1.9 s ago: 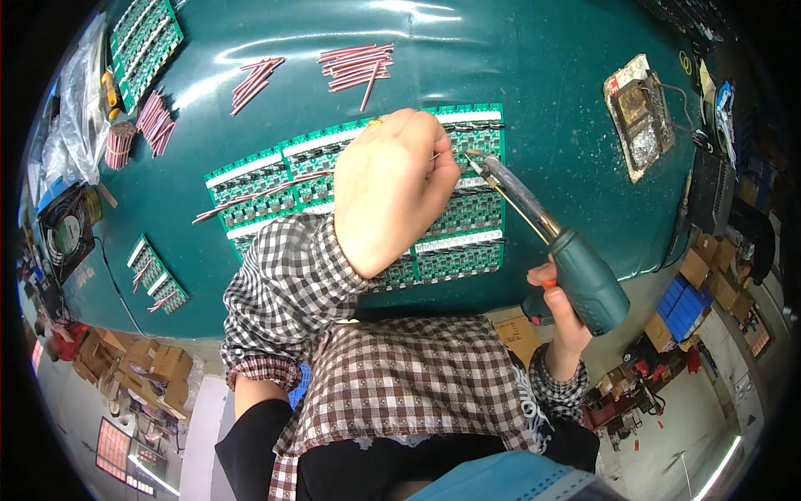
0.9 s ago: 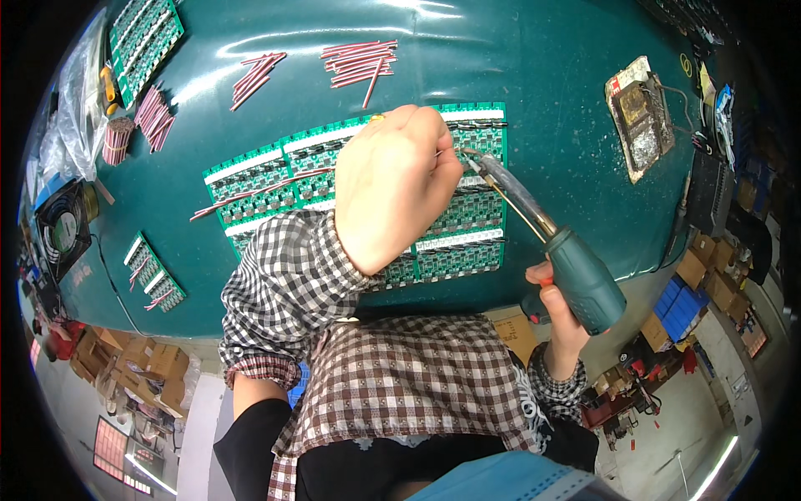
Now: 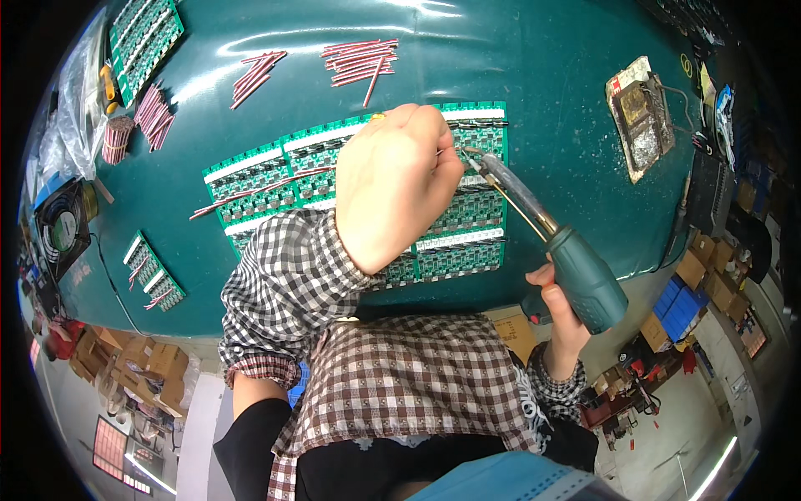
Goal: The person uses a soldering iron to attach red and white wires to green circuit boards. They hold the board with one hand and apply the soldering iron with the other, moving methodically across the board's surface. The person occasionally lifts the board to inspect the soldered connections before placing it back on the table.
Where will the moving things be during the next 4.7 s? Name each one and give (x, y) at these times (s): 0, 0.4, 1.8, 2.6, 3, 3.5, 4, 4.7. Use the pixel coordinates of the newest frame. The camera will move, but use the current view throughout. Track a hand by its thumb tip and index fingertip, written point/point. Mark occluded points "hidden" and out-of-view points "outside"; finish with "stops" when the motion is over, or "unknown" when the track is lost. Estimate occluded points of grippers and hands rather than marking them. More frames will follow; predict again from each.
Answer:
right hand: (531, 291)/(563, 247) (530, 288)/(564, 246) (531, 292)/(560, 248) (530, 290)/(562, 248) (528, 289)/(557, 249) (529, 291)/(559, 250) (528, 290)/(558, 248) (560, 287)/(563, 249)

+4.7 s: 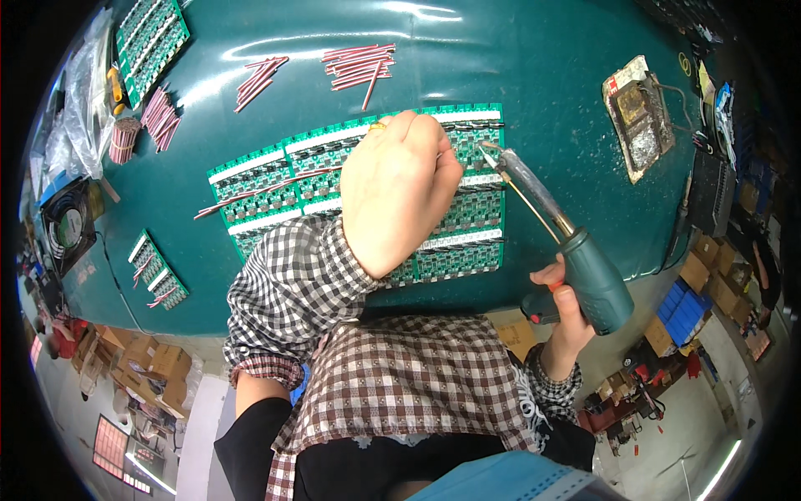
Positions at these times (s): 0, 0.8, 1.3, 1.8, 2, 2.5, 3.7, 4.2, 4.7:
green soldering gun: (579, 250) (668, 271) (628, 272) (616, 263) (612, 258) (626, 241) (613, 250) (607, 239) (597, 236)
short red and white wire: (446, 152) (425, 130) (425, 130) (425, 130) (425, 130) (425, 130) hidden hidden hidden
short red and white wire: (372, 85) (372, 85) (372, 85) (372, 85) (372, 85) (369, 77) hidden (441, 156) (441, 157)
left hand: (439, 153)/(435, 151) (466, 220)/(462, 192) (571, 175)/(575, 168) (553, 152)/(561, 154) (546, 143)/(553, 144) (359, 96)/(344, 84) (430, 148)/(427, 141) (446, 146)/(443, 145) (448, 153)/(440, 147)
right hand: (557, 289)/(561, 252) (645, 268)/(653, 253) (616, 304)/(595, 270) (604, 297)/(581, 263) (601, 290)/(577, 258) (621, 274)/(596, 246) (606, 294)/(594, 247) (603, 277)/(584, 245) (590, 277)/(576, 245)

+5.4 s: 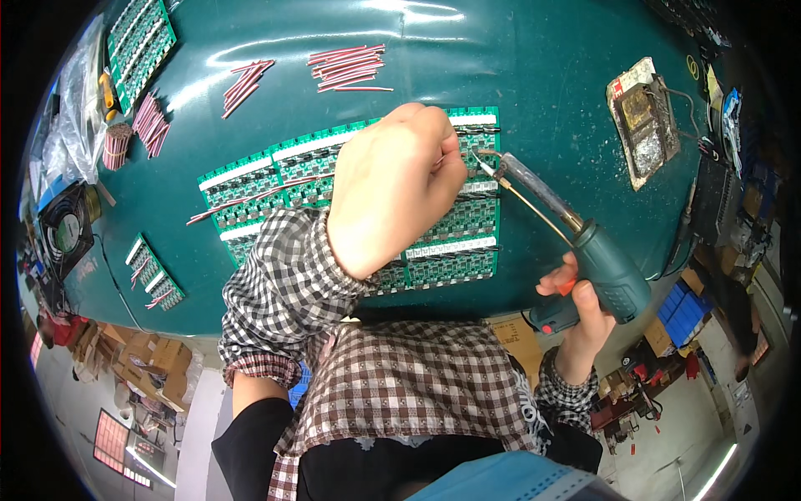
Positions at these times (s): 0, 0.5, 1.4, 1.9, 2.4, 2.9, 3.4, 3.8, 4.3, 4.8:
right hand: (577, 282)/(571, 250) (571, 282)/(568, 249) (566, 281)/(566, 248) (566, 286)/(569, 252) (563, 287)/(567, 250) (565, 285)/(566, 252) (567, 291)/(573, 254) (564, 290)/(565, 255) stops

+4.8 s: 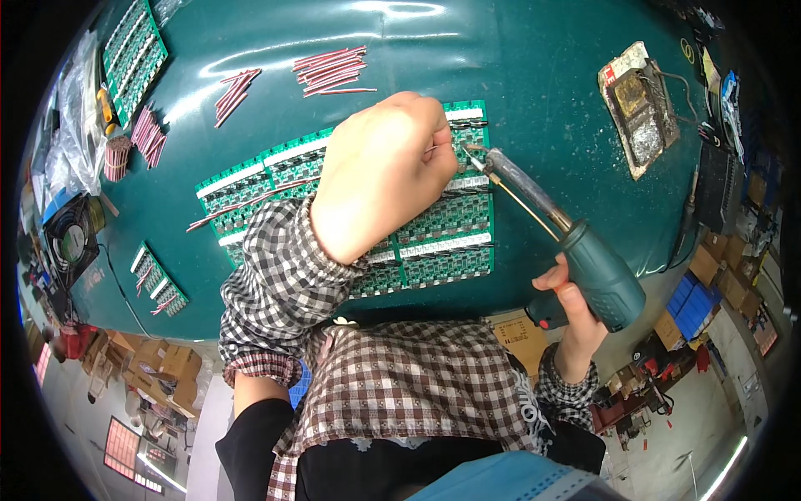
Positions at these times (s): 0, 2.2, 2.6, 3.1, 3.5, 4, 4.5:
right hand: (559, 287)/(561, 251) (542, 288)/(551, 263) (546, 285)/(553, 254) (546, 285)/(555, 254) (544, 285)/(554, 255) (547, 284)/(556, 257) (565, 289)/(565, 247)

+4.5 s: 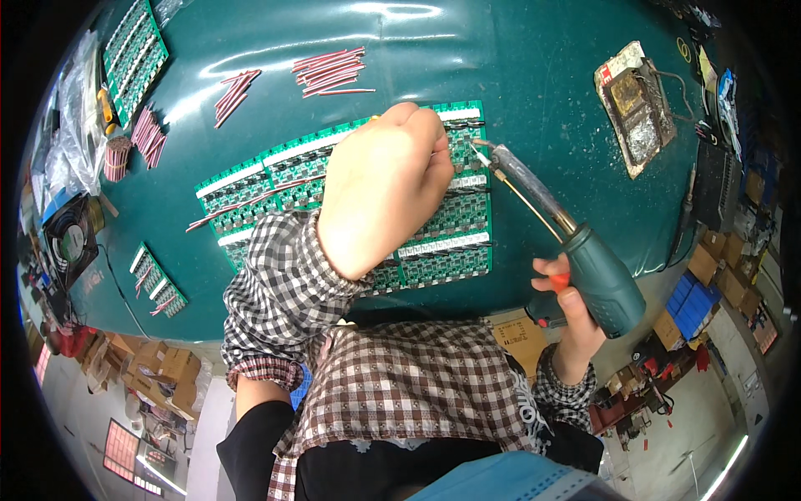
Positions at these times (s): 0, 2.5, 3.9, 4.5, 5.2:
green soldering gun: (583, 245) (565, 250) stops
right hand: (563, 288)/(563, 246) (527, 294)/(557, 255) (529, 295)/(559, 256) (543, 291)/(555, 256) (526, 295)/(556, 255)

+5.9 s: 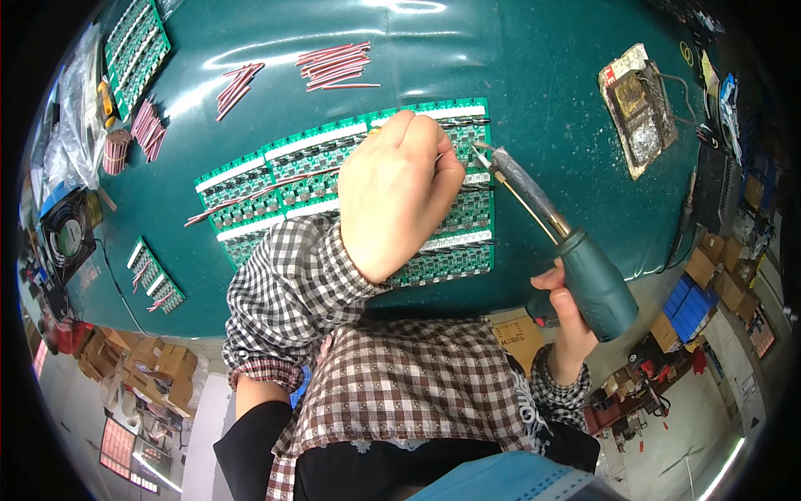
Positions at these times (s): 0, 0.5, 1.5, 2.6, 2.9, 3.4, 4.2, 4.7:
green soldering gun: (578, 250) (618, 234) (627, 244) (628, 244) (626, 240) (631, 230) (599, 217) (648, 252)
short red and white wire: (353, 85) (353, 85) (360, 87) (405, 87) (450, 130) (530, 227) (521, 244) hidden
right hand: (552, 291)/(562, 254) (610, 268)/(592, 237) (616, 276)/(600, 243) (618, 276)/(603, 244) (617, 274)/(600, 244) (614, 267)/(597, 226) (536, 242)/(564, 215) (630, 288)/(617, 243)

